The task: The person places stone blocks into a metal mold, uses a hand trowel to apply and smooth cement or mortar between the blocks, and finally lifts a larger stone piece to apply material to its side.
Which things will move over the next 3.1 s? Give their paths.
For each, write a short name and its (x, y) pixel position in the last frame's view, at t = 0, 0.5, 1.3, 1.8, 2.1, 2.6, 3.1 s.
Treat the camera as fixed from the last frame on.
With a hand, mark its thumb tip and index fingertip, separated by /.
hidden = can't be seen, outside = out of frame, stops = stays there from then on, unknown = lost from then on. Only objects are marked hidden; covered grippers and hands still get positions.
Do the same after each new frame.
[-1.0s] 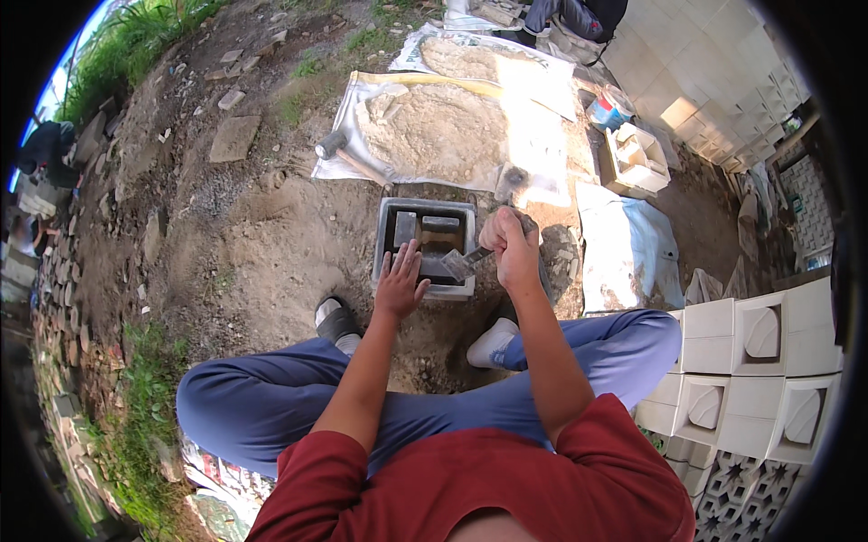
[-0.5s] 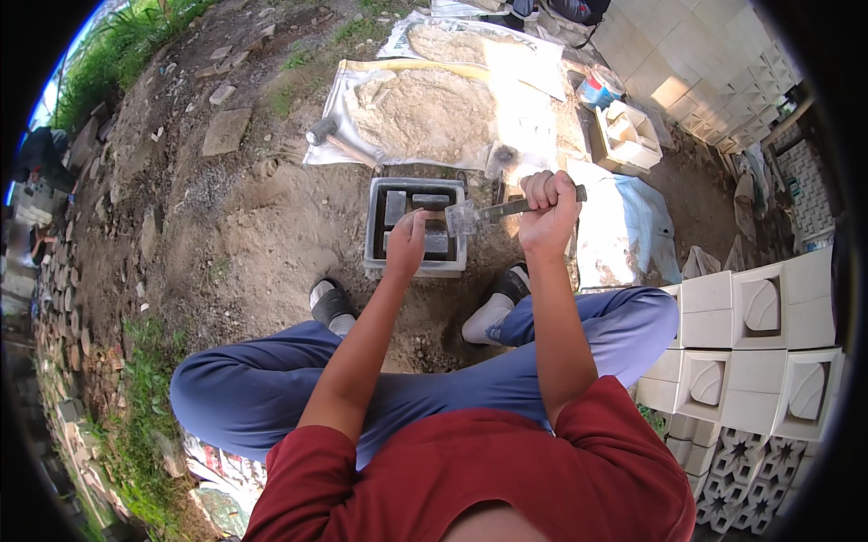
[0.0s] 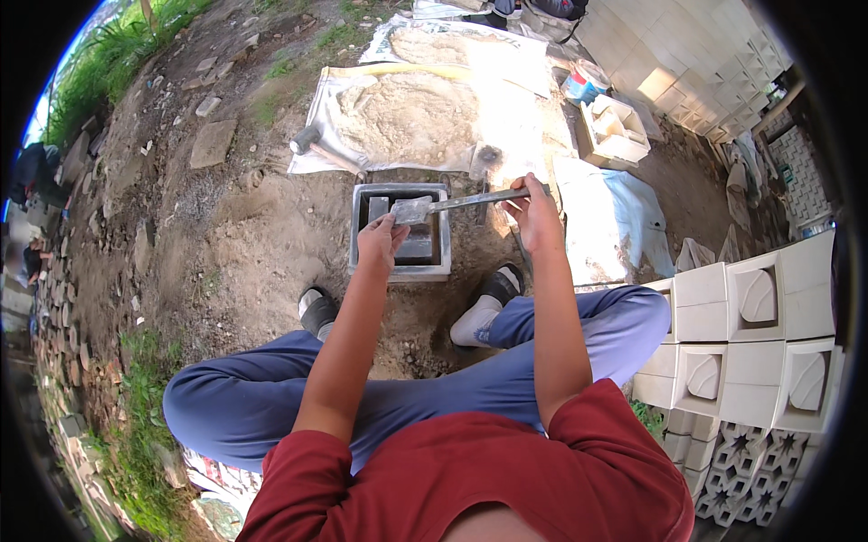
long-handled metal tamper with flat head: (460, 202) (397, 212) (375, 210) (385, 223) (337, 226) (315, 164) (289, 171)
metal hand trowel: (487, 165) (487, 165) (487, 165) (479, 166) (439, 103) (443, 41) (378, 61)
left hand: (389, 213)/(394, 213) (338, 197)/(359, 187) (362, 172)/(362, 175) (389, 172)/(389, 174) (383, 162)/(382, 175) (355, 100)/(343, 131) (320, 131)/(310, 114)
right hand: (537, 174)/(525, 188) (478, 201)/(458, 207) (472, 202)/(482, 194) (482, 187)/(479, 188) (467, 119)/(465, 132) (456, 76)/(461, 92) (404, 113)/(427, 115)

